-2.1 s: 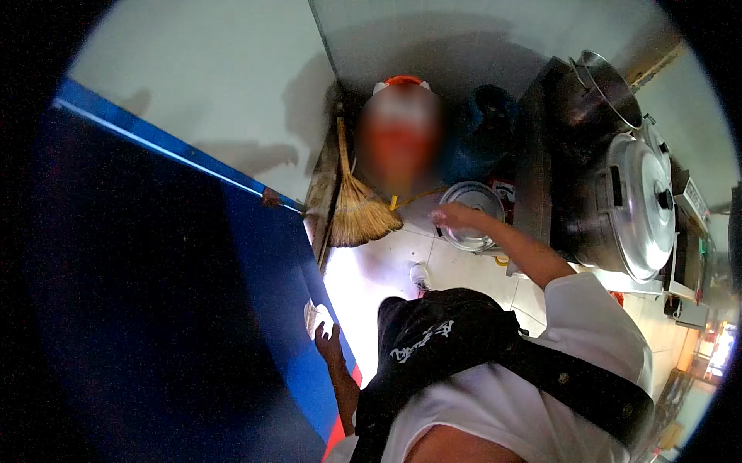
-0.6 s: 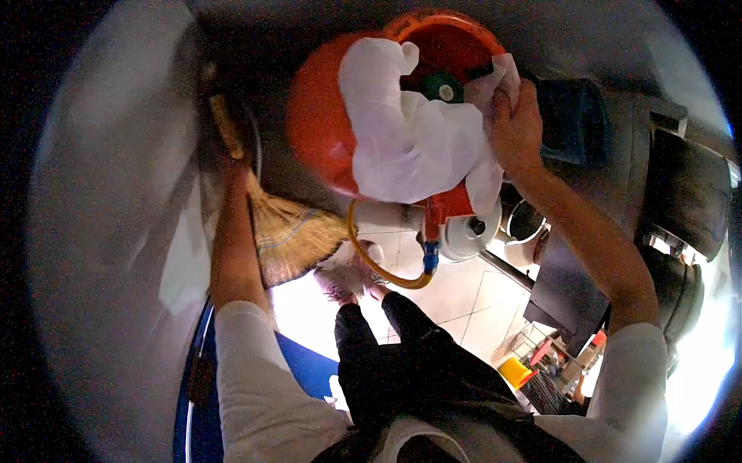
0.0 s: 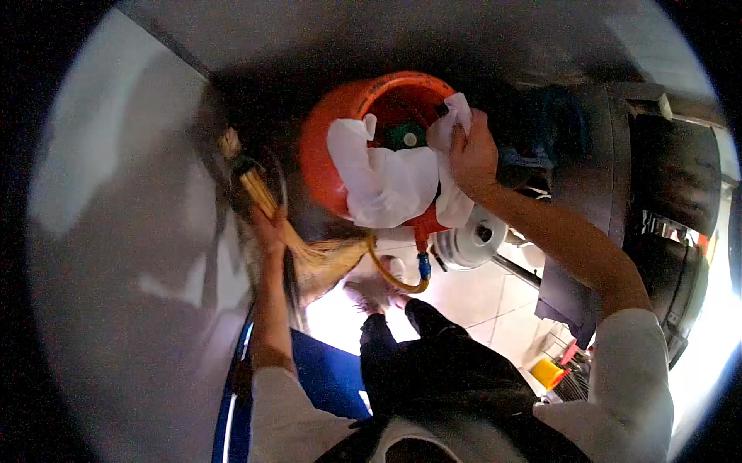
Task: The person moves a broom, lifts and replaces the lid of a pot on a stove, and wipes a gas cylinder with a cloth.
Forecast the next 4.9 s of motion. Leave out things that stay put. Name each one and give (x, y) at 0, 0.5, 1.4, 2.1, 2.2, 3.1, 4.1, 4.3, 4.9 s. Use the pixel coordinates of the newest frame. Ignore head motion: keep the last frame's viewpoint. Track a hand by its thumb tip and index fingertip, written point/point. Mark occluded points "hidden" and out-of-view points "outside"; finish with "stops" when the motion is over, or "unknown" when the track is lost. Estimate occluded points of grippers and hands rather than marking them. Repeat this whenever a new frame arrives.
straw broom: (284, 229) (194, 220) (208, 166) (229, 162) stops
orange gas cylinder: (388, 150) (375, 147) (378, 148) (371, 148) (378, 151) (372, 162) (371, 172) (372, 171) (380, 166)
white cloth: (383, 179) (383, 179) (383, 179) (376, 171) (383, 188) (368, 192) (358, 211) (363, 208) (404, 201)
white cloth: (450, 162) (444, 160) (439, 158) (447, 160) (454, 178) (435, 185) (429, 198) (432, 187) (442, 168)
left hand: (278, 204)/(256, 197) (190, 193)/(151, 215) (211, 155)/(172, 164) (350, 163)/(321, 155) (357, 179)/(333, 165) (348, 167)/(324, 152) (334, 197)/(311, 180) (339, 186)/(315, 170) (391, 178)/(355, 168)
right hand: (456, 128)/(466, 114) (459, 130)/(466, 116) (460, 119)/(465, 105) (460, 115)/(461, 105) (465, 130)/(467, 118) (460, 139)/(463, 120) (454, 150)/(467, 139) (454, 140)/(469, 122) unknown

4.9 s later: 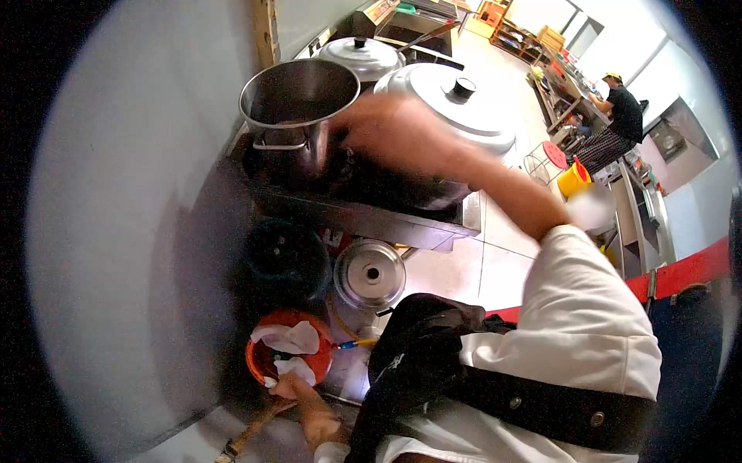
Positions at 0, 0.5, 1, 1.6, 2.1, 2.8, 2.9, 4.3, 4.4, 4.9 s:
large aluminium pot lid with black knob: (454, 100) (451, 109) (485, 65) (453, 111) (453, 111) (445, 118) stops
white cloth: (294, 369) (294, 369) (293, 370) (293, 370) (294, 369) (294, 368) (294, 368) (305, 383) (295, 379) (329, 373)
white cloth: (288, 337) (288, 337) (288, 337) (288, 337) (288, 337) (288, 337) (288, 337) (302, 355) (298, 351) (324, 342)
left hand: (280, 374)/(272, 386) (282, 376)/(276, 385) (279, 372)/(272, 383) (279, 374)/(274, 384) (282, 374)/(274, 381) (282, 370)/(279, 375) (283, 371)/(279, 377) (287, 387)/(278, 391) (279, 385)/(270, 391) (314, 381)/(304, 392)
right hand: (352, 147)/(335, 131) (458, 89)/(458, 75) (502, 41)/(501, 34) (462, 87)/(461, 74) (464, 92)/(462, 79) (374, 127)/(353, 89) (301, 276)/(269, 252) (279, 336)/(273, 330) (271, 339)/(266, 331) (295, 347)/(290, 330)

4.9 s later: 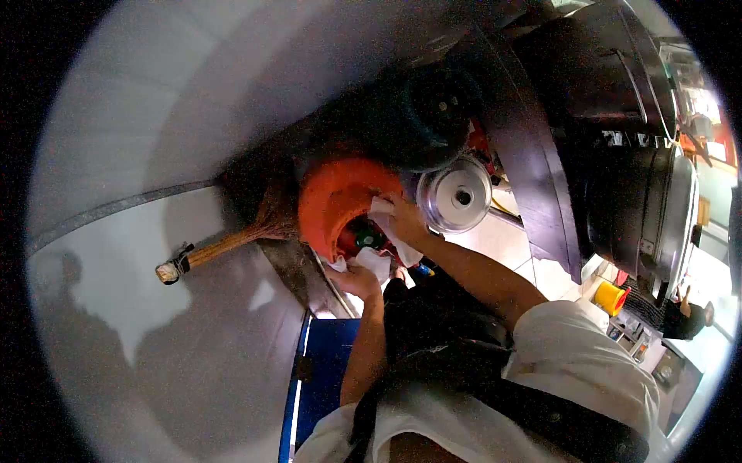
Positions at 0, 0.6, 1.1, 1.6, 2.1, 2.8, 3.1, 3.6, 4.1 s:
orange gas cylinder: (350, 211) (340, 206) (320, 180) (336, 198) (338, 186) (363, 205) (355, 203) (357, 215) (341, 192)
white cloth: (370, 263) (332, 257) (298, 203) (329, 252) (319, 227) (337, 249) (327, 238) (355, 265) (303, 228)
white cloth: (392, 228) (371, 240) (337, 186) (353, 222) (351, 209) (371, 222) (358, 221) (354, 217) (349, 214)
left hand: (345, 257)/(322, 256) (313, 251)/(293, 241) (285, 205)/(272, 197) (302, 239)/(285, 240) (293, 213)/(276, 210) (318, 231)/(298, 228) (312, 225)/(293, 223) (333, 245)/(315, 246) (284, 214)/(271, 218)
right hand: (368, 213)/(378, 190) (367, 221)/(372, 201) (325, 161)/(333, 147) (340, 204)/(347, 188) (344, 172)/(350, 161) (378, 202)/(381, 190) (366, 195)/(363, 185) unknown

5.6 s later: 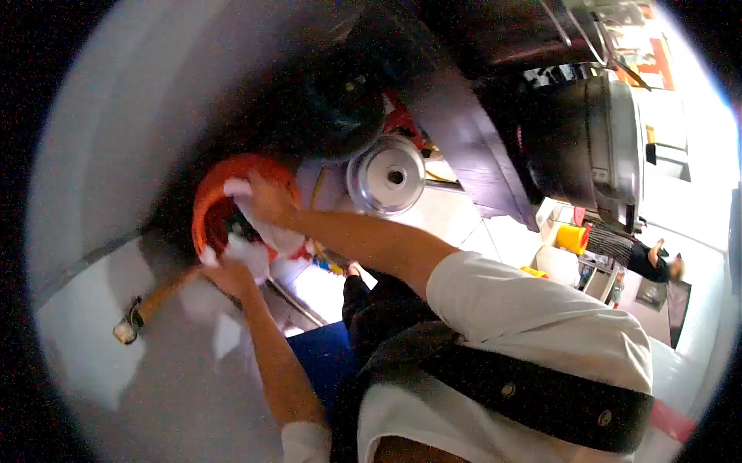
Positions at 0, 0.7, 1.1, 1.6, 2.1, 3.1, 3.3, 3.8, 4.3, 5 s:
orange gas cylinder: (246, 211) (247, 202) (270, 230) (256, 203) (272, 211) (237, 192) (250, 202) (254, 200) (276, 221) (281, 228)
white cloth: (245, 256) (246, 243) (290, 287) (248, 247) (281, 263) (230, 226) (250, 254) (248, 244) (295, 283) (279, 287)
white cloth: (264, 222) (264, 208) (300, 248) (278, 218) (308, 231) (257, 197) (273, 218) (271, 211) (308, 243) (313, 256)
left hand: (228, 260)/(222, 261) (223, 243)/(204, 247) (266, 283)/(249, 291) (225, 243)/(211, 245) (257, 261)/(241, 266) (212, 231)/(197, 231) (228, 249)/(214, 251) (227, 242)/(211, 247) (258, 273)/(251, 272) (252, 277)/(236, 274)
right hand: (241, 197)/(249, 177) (239, 190)/(248, 172) (294, 237)/(279, 217) (264, 195)/(264, 178) (292, 211)/(292, 189) (230, 167)/(243, 153) (249, 190)/(248, 171) (249, 187)/(254, 176) (294, 226)/(293, 204) (297, 230)/(302, 214)

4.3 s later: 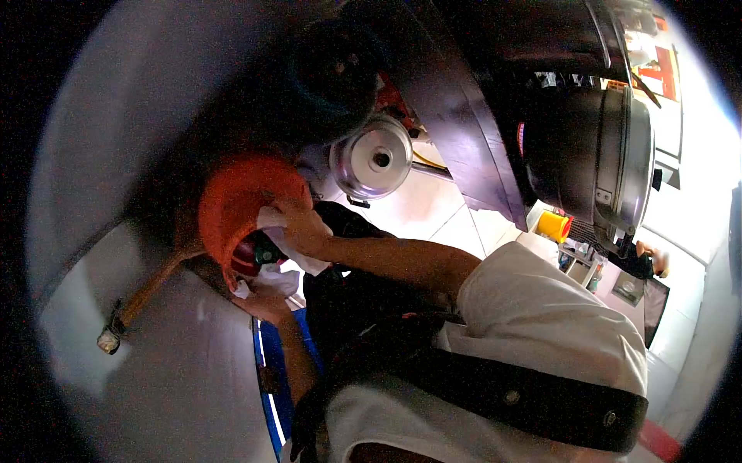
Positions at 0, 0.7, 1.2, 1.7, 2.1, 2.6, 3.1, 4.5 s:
orange gas cylinder: (253, 216) (258, 224) (251, 202) (225, 201) (254, 216) (236, 193) (217, 204) (231, 221)
white cloth: (274, 281) (257, 284) (255, 248) (215, 231) (254, 280) (222, 247) (207, 251) (261, 284)
white cloth: (286, 241) (293, 258) (283, 220) (251, 207) (288, 251) (256, 220) (228, 223) (263, 241)
left hand: (235, 274)/(227, 270) (229, 275)/(212, 272) (229, 250)/(209, 255) (195, 229)/(179, 230) (226, 266)/(208, 266) (199, 244)/(181, 241) (190, 252)/(175, 257) (234, 279)/(215, 287)
right hand: (272, 223)/(270, 198) (274, 230)/(280, 211) (250, 191)/(241, 178) (220, 176)/(231, 157) (268, 216)/(274, 192) (236, 188)/(250, 170) (208, 194)/(215, 174) (248, 222)/(252, 194)

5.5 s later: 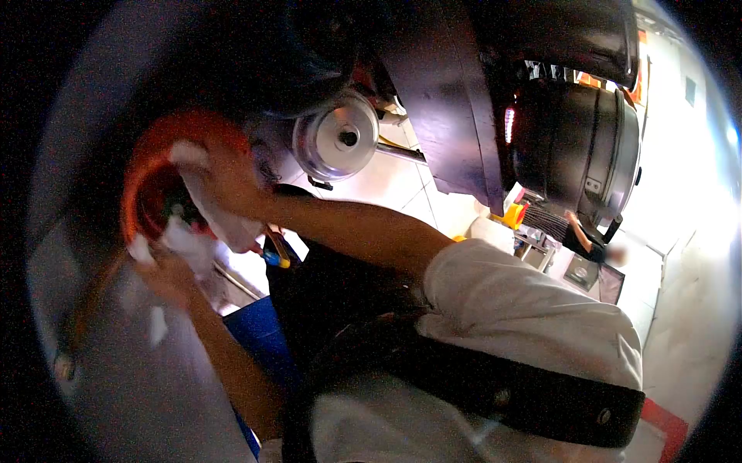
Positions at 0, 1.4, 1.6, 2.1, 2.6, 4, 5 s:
orange gas cylinder: (188, 185) (212, 192) (200, 190) (216, 217) (214, 215) (226, 201) (200, 190)
white cloth: (185, 245) (238, 262) (200, 249) (224, 279) (237, 267) (232, 255) (193, 230)
white cloth: (215, 206) (254, 207) (226, 205) (250, 238) (249, 229) (260, 221) (234, 202)
left hand: (161, 245)/(142, 250) (205, 271)/(184, 274) (173, 257)/(153, 264) (195, 279)/(177, 270) (195, 266)/(184, 270) (187, 249)/(179, 253) (158, 220)/(154, 228)
right hand: (195, 170)/(205, 145) (227, 187)/(221, 168) (188, 178)/(187, 158) (223, 214)/(228, 184) (211, 210)/(215, 175) (224, 185)/(228, 161) (200, 154)/(205, 136)

